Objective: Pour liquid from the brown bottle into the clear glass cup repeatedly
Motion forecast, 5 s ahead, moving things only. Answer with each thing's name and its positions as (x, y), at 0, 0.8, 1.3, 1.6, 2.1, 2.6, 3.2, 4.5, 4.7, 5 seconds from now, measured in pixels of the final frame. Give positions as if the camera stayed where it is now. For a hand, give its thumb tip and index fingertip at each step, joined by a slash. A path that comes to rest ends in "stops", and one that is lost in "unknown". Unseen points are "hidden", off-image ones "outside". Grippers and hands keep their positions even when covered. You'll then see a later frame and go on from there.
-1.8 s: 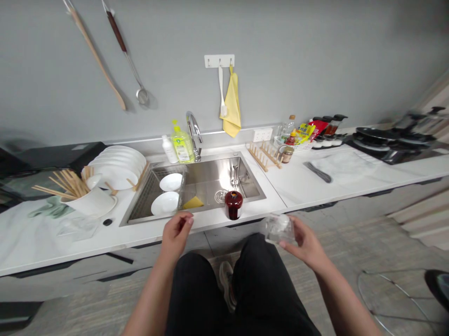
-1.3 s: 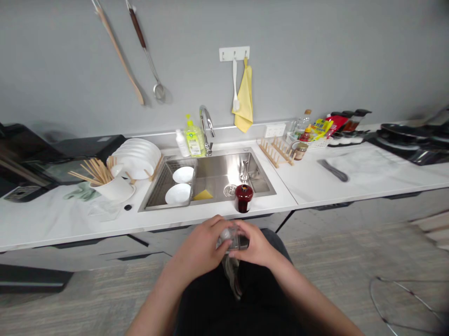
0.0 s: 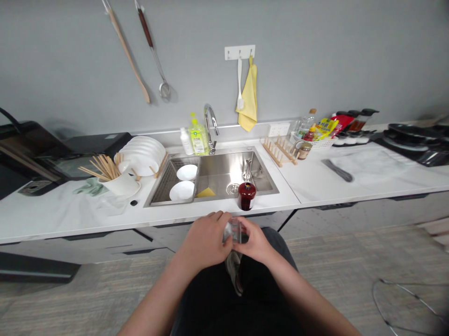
clear square glass bottle: (234, 232) (234, 232) (235, 234) (236, 235) (233, 236) (231, 231) (230, 227) (221, 220) (217, 215) (214, 212)
white pump cap with tube: (227, 230) (229, 225) (233, 232) (233, 237) (227, 237) (223, 221) (220, 214) (200, 206) (195, 204) (191, 202)
left hand: (227, 235)/(230, 224) (229, 231)/(232, 211) (229, 235)/(240, 222) (231, 237)/(239, 221) (225, 237)/(231, 227) (226, 223)/(220, 221) (222, 216)/(217, 212) (208, 210)/(206, 208) (204, 207)/(202, 205) (200, 205)/(199, 201)
right hand: (228, 245)/(229, 221) (230, 247)/(232, 220) (231, 248)/(232, 221) (231, 249)/(232, 222) (228, 251)/(230, 224) (228, 246)/(230, 220) (226, 240)/(229, 216) (218, 232)/(222, 211) (213, 226)/(217, 205) (210, 224)/(214, 204)

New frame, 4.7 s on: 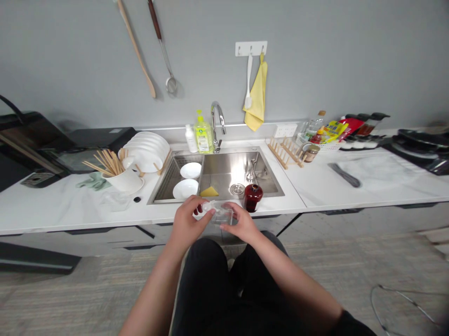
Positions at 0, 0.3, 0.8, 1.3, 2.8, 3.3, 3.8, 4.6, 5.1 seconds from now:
clear square glass bottle: (222, 216) (220, 213) (220, 207) (217, 200) (217, 202) (214, 204) (210, 205) (210, 188) (216, 176)
brown bottle: (253, 197) (253, 197) (253, 197) (253, 197) (253, 197) (253, 197) (253, 197) (253, 196) (245, 175)
white pump cap with tube: (206, 207) (202, 205) (188, 202) (150, 202) (79, 222) (102, 210) stops
left hand: (211, 208)/(209, 206) (207, 206)/(206, 202) (192, 201)/(189, 198) (155, 206)/(150, 205) (92, 215)/(80, 218) (209, 214)/(201, 190) (212, 216)/(206, 197) (213, 197)/(204, 185) (218, 183)/(211, 173)
right hand: (219, 227)/(223, 206) (215, 225)/(220, 204) (215, 216)/(220, 199) (215, 208)/(218, 194) (214, 209)/(218, 195) (213, 211)/(217, 195) (215, 221)/(219, 194) (246, 206)/(254, 185) (239, 182)/(245, 167)

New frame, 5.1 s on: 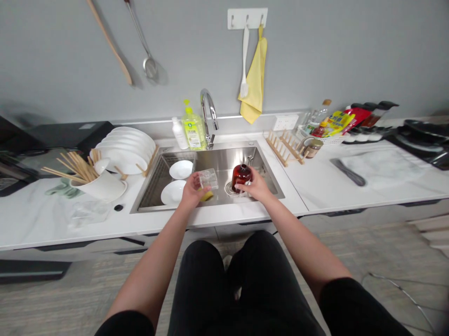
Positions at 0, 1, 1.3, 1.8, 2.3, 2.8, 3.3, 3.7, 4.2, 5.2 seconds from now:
brown bottle: (241, 177) (232, 182) (231, 182) (231, 182) stops
left hand: (211, 187)/(202, 176) (215, 187)/(207, 173) (215, 188)/(208, 173) (215, 188)/(210, 172) (216, 188)/(209, 175) (216, 187)/(211, 174) (216, 188)/(213, 174) stops
right hand: (235, 186)/(241, 168) (229, 192)/(230, 174) (229, 192)/(230, 175) (229, 192)/(228, 176) (229, 193)/(228, 177) (229, 193)/(227, 179) (229, 194)/(227, 179) (230, 194)/(228, 181) stops

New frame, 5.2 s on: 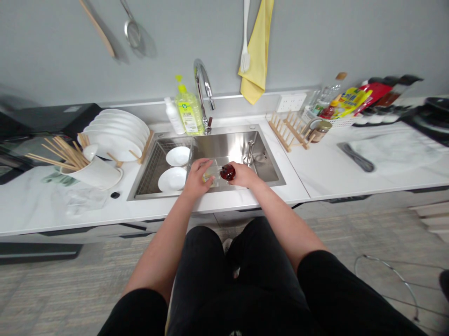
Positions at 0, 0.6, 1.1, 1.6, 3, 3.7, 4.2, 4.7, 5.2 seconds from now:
clear square glass bottle: (210, 171) (211, 173) (210, 173) (210, 173) (211, 172) (211, 172) (213, 166) (216, 161) (216, 160)
left hand: (214, 177)/(213, 161) (214, 177)/(214, 162) (215, 178)/(214, 164) (215, 178)/(215, 164) (216, 178)/(215, 165) (215, 177)/(216, 163) (217, 172)/(218, 158) (221, 167)/(223, 152) (221, 166)/(225, 151)
right hand: (230, 182)/(227, 169) (230, 183)/(226, 170) (230, 183)/(226, 171) (229, 183)/(225, 172) (229, 183)/(225, 172) (229, 183)/(225, 172) (229, 179)/(226, 165) (229, 177)/(229, 160) (229, 177)/(229, 159)

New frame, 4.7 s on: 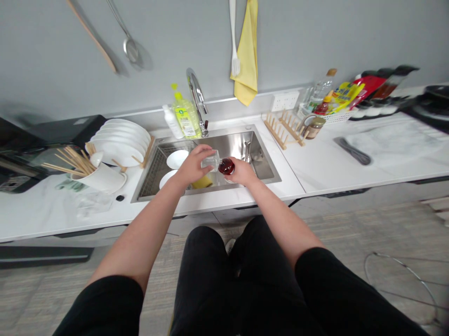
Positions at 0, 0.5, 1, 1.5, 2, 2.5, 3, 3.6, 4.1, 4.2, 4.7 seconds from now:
clear square glass bottle: (210, 161) (211, 160) (211, 159) (212, 159) (213, 157) (215, 156) (217, 154) (218, 152) (220, 150) stops
left hand: (216, 167)/(217, 153) (216, 166)/(219, 152) (217, 166)/(219, 151) (217, 165)/(220, 151) (216, 164)/(221, 150) (215, 162)/(223, 150) (217, 160)/(226, 149) (218, 159)/(229, 148) stops

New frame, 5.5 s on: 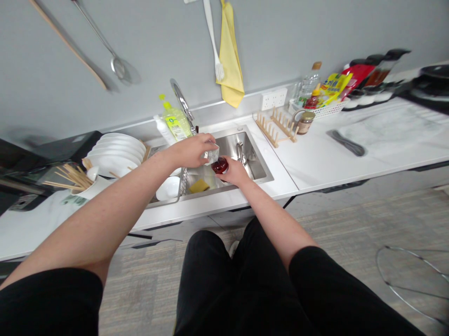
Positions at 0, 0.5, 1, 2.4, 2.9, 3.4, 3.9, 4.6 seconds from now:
clear square glass bottle: (211, 154) (212, 153) (213, 153) (209, 156) (203, 161) (201, 169) (191, 169) (197, 171)
brown bottle: (220, 166) (220, 166) (220, 166) (220, 166) (220, 167) (220, 167) (220, 168) (242, 189)
left hand: (208, 161)/(221, 151) (208, 160)/(220, 150) (209, 159)/(220, 151) (208, 162)/(218, 151) (206, 167)/(208, 152) (204, 173)/(195, 158) (191, 173)/(183, 162) (196, 175)/(189, 163)
right hand: (216, 175)/(219, 157) (216, 176)/(219, 157) (216, 176)/(219, 158) (216, 176)/(219, 157) (216, 177)/(218, 158) (216, 177)/(217, 159) (214, 176)/(218, 156) (235, 199)/(240, 175)

